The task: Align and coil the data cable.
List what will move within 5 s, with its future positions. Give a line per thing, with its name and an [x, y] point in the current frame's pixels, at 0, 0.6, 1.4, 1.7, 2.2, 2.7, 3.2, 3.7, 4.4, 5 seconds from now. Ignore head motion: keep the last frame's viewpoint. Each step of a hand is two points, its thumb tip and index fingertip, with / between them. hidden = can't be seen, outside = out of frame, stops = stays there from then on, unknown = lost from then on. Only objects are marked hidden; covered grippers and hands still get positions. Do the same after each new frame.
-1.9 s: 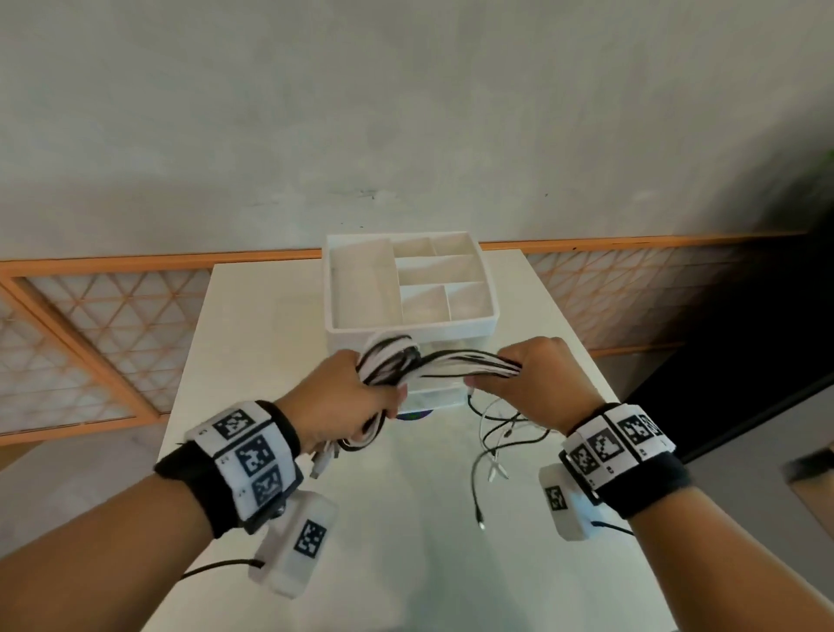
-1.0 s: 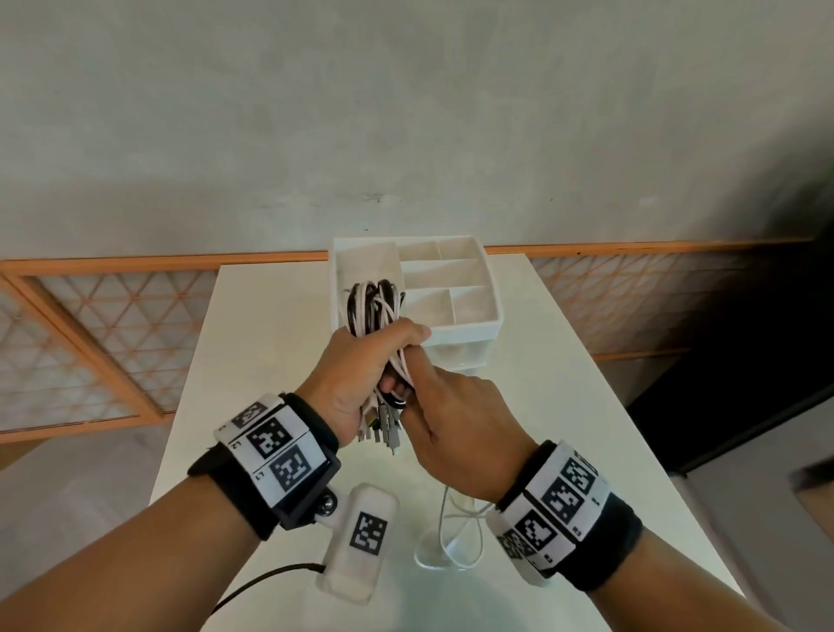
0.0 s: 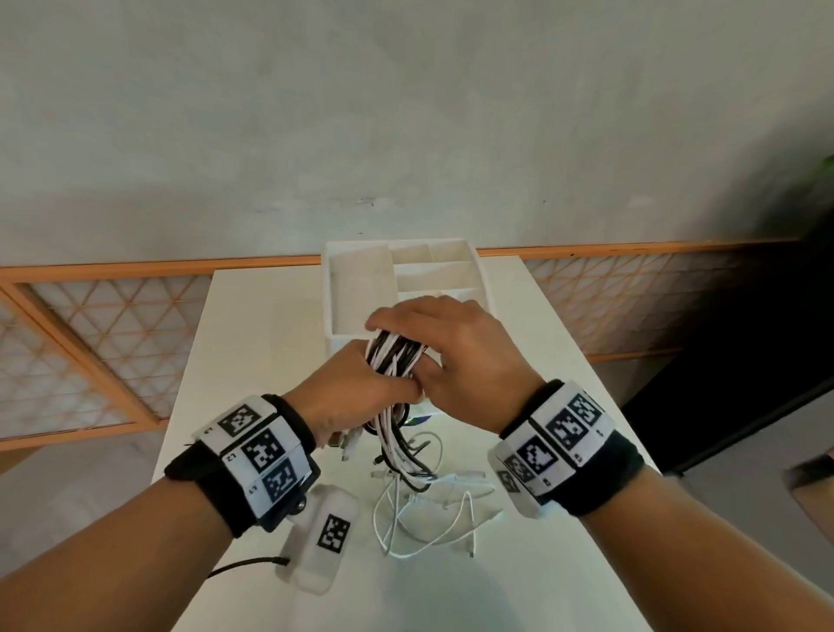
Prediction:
bundle of black and white data cables: [394, 384] [361, 302] [364, 298] [364, 325] [416, 391] [389, 358] [373, 343] [354, 332] [421, 393] [417, 377]
left hand: [415, 394]/[411, 388] [396, 285]/[400, 280] [399, 274]/[405, 270] [405, 324]/[410, 322] [449, 423]/[451, 385] [431, 328]/[405, 341] [420, 317]/[398, 314] [396, 308]/[390, 322] [447, 429]/[448, 393] [454, 407]/[435, 361]
right hand: [419, 355]/[369, 318] [382, 401]/[399, 423] [409, 420]/[448, 317] [406, 416]/[428, 434] [439, 373]/[439, 355] [445, 338]/[446, 346] [395, 379]/[388, 363] [384, 399]/[388, 324] [426, 393]/[452, 411] [447, 369]/[466, 377]

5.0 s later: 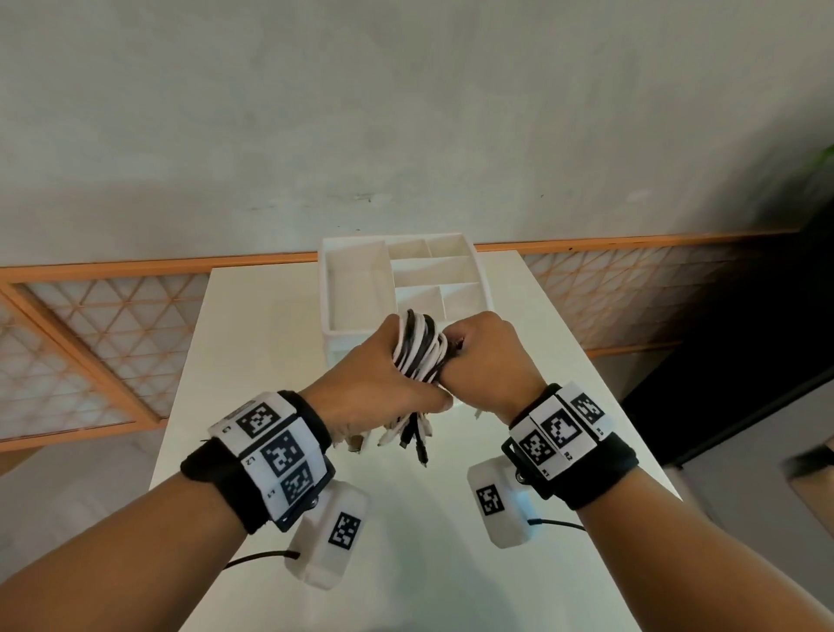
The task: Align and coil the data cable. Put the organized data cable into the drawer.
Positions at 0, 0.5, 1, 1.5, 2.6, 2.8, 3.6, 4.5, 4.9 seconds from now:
bundle of black and white data cables: [414, 371] [371, 350] [376, 352] [367, 356] [377, 365] [379, 366] [376, 367] [386, 348] [383, 352]
left hand: [451, 401]/[432, 356] [416, 329]/[415, 332] [410, 312]/[427, 326] [403, 318]/[424, 342] [410, 340]/[420, 342] [411, 339]/[427, 340] [413, 352]/[427, 340] [424, 353]/[432, 343] [400, 362]/[400, 345]
right hand: [445, 363]/[463, 371] [452, 313]/[431, 343] [413, 302]/[416, 335] [395, 345]/[410, 373] [420, 312]/[427, 247] [408, 309]/[405, 284] [420, 341]/[412, 306] [374, 400]/[384, 311] [360, 406]/[385, 320]

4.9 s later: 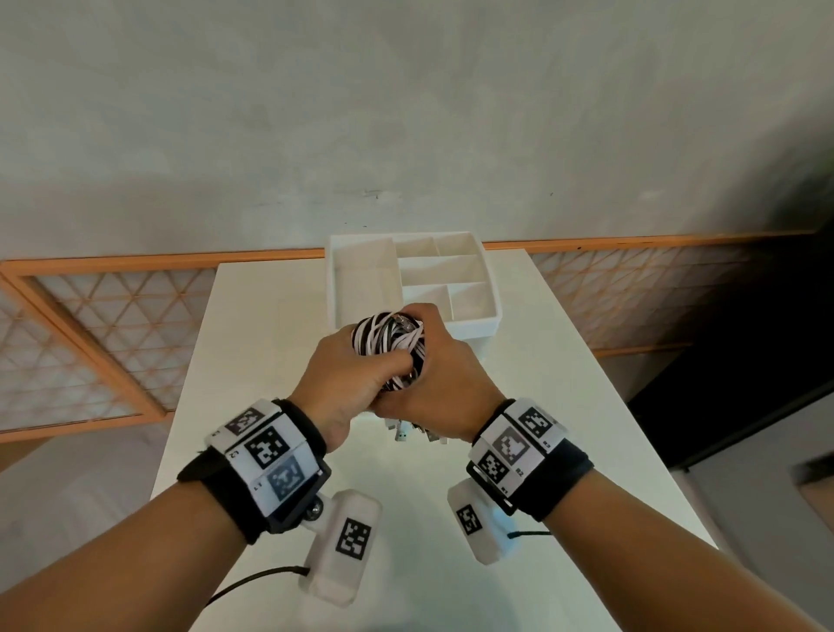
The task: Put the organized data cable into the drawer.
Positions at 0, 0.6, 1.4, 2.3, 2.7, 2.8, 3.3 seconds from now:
bundle of black and white data cables: [390, 352] [386, 396] [445, 390] [426, 366] [397, 409] [402, 418] [417, 407]
translucent plastic drawer: hidden hidden [412, 383] [402, 401] [400, 422] stops
left hand: [406, 363]/[407, 345] [399, 403]/[387, 395] [417, 398]/[413, 391] [388, 441]/[395, 423] [384, 407]/[388, 384] [397, 413]/[401, 373] [411, 416]/[399, 387]
right hand: [366, 406]/[393, 320] [373, 437]/[382, 369] [445, 426]/[445, 362] [428, 409]/[416, 335] [423, 434]/[388, 385] [420, 440]/[399, 405] [408, 435]/[417, 381]

